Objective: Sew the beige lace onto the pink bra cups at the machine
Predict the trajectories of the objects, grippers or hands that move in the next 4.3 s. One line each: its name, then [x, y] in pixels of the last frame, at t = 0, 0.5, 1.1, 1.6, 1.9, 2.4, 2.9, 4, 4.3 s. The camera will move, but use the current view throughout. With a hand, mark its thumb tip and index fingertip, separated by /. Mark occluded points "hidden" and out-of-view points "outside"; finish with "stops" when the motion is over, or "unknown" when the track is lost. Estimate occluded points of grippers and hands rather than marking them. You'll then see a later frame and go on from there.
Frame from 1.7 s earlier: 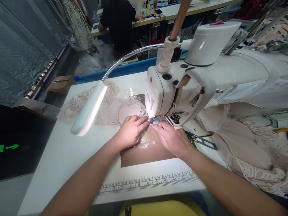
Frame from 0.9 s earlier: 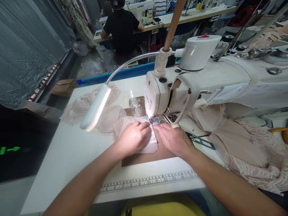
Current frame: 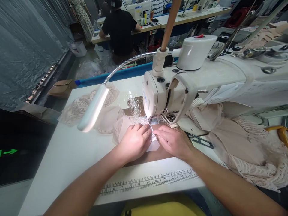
pink bra cup with beige lace: [136, 132] [134, 127] [133, 122] [130, 119] [128, 121] [145, 153] [142, 155] [143, 170] [142, 171]
black thread snips: [200, 140] [200, 140] [200, 140] [200, 140] [200, 140] [186, 136] [188, 136] [152, 142] [154, 143]
left hand: [151, 138]/[153, 131] [149, 137]/[152, 128] [146, 132]/[150, 124] [143, 127]/[144, 119] [144, 130]/[142, 119] [147, 172]/[156, 169] [138, 139]/[136, 128] [144, 147]/[148, 146] [146, 149]/[145, 151]
right hand: [162, 133]/[154, 134] [161, 135]/[153, 135] [160, 137]/[152, 135] [153, 133]/[149, 128] [153, 134]/[149, 129] [189, 140]/[183, 133] [195, 137]/[187, 131] [147, 145]/[145, 144] [147, 145]/[146, 145]

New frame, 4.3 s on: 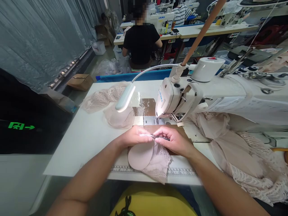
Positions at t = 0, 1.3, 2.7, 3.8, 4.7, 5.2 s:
pink bra cup with beige lace: [148, 157] [150, 163] [151, 165] [165, 164] [166, 162] [168, 164]
pink bra cup with beige lace: [119, 116] [119, 116] [129, 127] [133, 155] [134, 157] [135, 157]
black thread snips: [160, 137] [162, 142] [153, 158] [156, 134] [159, 132] [158, 136]
left hand: [153, 140]/[151, 143] [147, 152]/[147, 144] [132, 123]/[133, 116] [149, 137]/[147, 134] [150, 138]/[147, 142] [132, 144]/[138, 139]
right hand: [155, 138]/[153, 138] [155, 143]/[153, 144] [157, 156]/[155, 159] [149, 133]/[147, 135] [151, 133]/[150, 131] [151, 140]/[147, 131]

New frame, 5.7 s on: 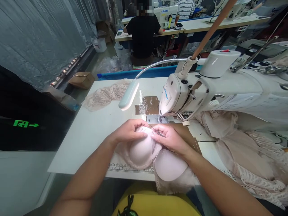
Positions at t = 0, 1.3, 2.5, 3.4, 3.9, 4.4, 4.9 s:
pink bra cup with beige lace: [172, 168] [172, 168] [109, 85] [119, 89] stops
pink bra cup with beige lace: [140, 150] [141, 153] [87, 94] [96, 100] stops
black thread snips: [161, 134] [158, 134] hidden hidden [223, 136] [225, 132] [242, 142]
left hand: [147, 135]/[149, 128] [155, 136]/[149, 141] [81, 87]/[82, 85] [120, 121]/[121, 112] [170, 162]/[175, 151] [205, 179]/[205, 166] [246, 150]/[224, 148]
right hand: [152, 134]/[152, 133] [152, 135]/[152, 134] [118, 86]/[115, 79] unknown

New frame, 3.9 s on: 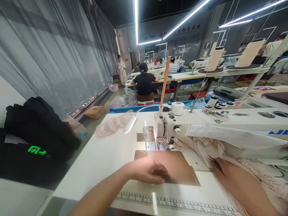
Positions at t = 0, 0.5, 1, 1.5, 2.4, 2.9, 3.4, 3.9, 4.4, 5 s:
black thread snips: [216, 164] [214, 160] [222, 166] [217, 165] [245, 166] [227, 173] [208, 182] [201, 156] [182, 166] hidden
pink bra cup with beige lace: hidden hidden [224, 194] [207, 188] [211, 181] [176, 190] [123, 174] [129, 171] [136, 178] [137, 175]
left hand: [163, 184]/[169, 176] [196, 204]/[199, 194] [221, 171]/[210, 173] [206, 159]/[202, 166] [209, 156]/[214, 169] [166, 184]/[173, 203] [120, 152]/[125, 154] [121, 150]/[125, 151] [139, 159]/[142, 155] [147, 177]/[150, 170]
right hand: [215, 162]/[215, 165] [212, 158]/[213, 162] [209, 164]/[204, 161] [208, 162]/[205, 158] [233, 161]/[235, 166] unknown

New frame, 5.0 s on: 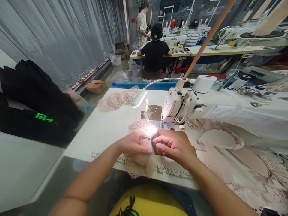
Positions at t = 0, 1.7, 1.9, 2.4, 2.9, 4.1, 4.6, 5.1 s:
pink bra cup with beige lace: [142, 149] [110, 133] stops
pink bra cup with beige lace: hidden [176, 174] [204, 179] [157, 163] [169, 163] [160, 172] [170, 165] [163, 160]
left hand: [153, 152]/[155, 145] [167, 159]/[156, 165] [156, 155]/[152, 162] [166, 192]/[172, 171] [158, 163]/[162, 169] [161, 154]/[170, 149] [164, 181]/[169, 190] [157, 138]/[153, 148]
right hand: [156, 145]/[152, 145] [185, 182]/[172, 174] [223, 184]/[196, 171] [161, 185]/[158, 181] [189, 165]/[188, 167] [163, 169]/[158, 165] [170, 152]/[167, 138] [180, 167]/[177, 175]

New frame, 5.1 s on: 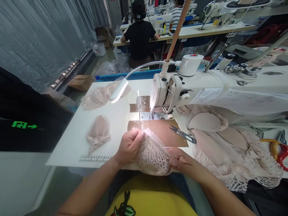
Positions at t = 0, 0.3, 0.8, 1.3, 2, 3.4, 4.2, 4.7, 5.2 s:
pink bra cup with beige lace: [152, 155] [153, 153] [152, 162] [146, 145] [142, 161] [146, 160] [138, 125] [141, 129] [140, 126]
left hand: [144, 132]/[141, 143] [150, 143]/[147, 150] [137, 133]/[141, 146] [150, 164]/[152, 150] [141, 162]/[143, 148] [150, 154]/[147, 150] [152, 126]/[151, 131] [152, 132]/[153, 134] [153, 125]/[154, 124]
right hand: [169, 159]/[167, 166] [160, 145]/[160, 144] [162, 148]/[165, 152] [160, 141]/[160, 143] [145, 154]/[149, 159] [150, 147]/[154, 151] [164, 127]/[161, 130] [165, 131]/[159, 134] [161, 127]/[155, 128]

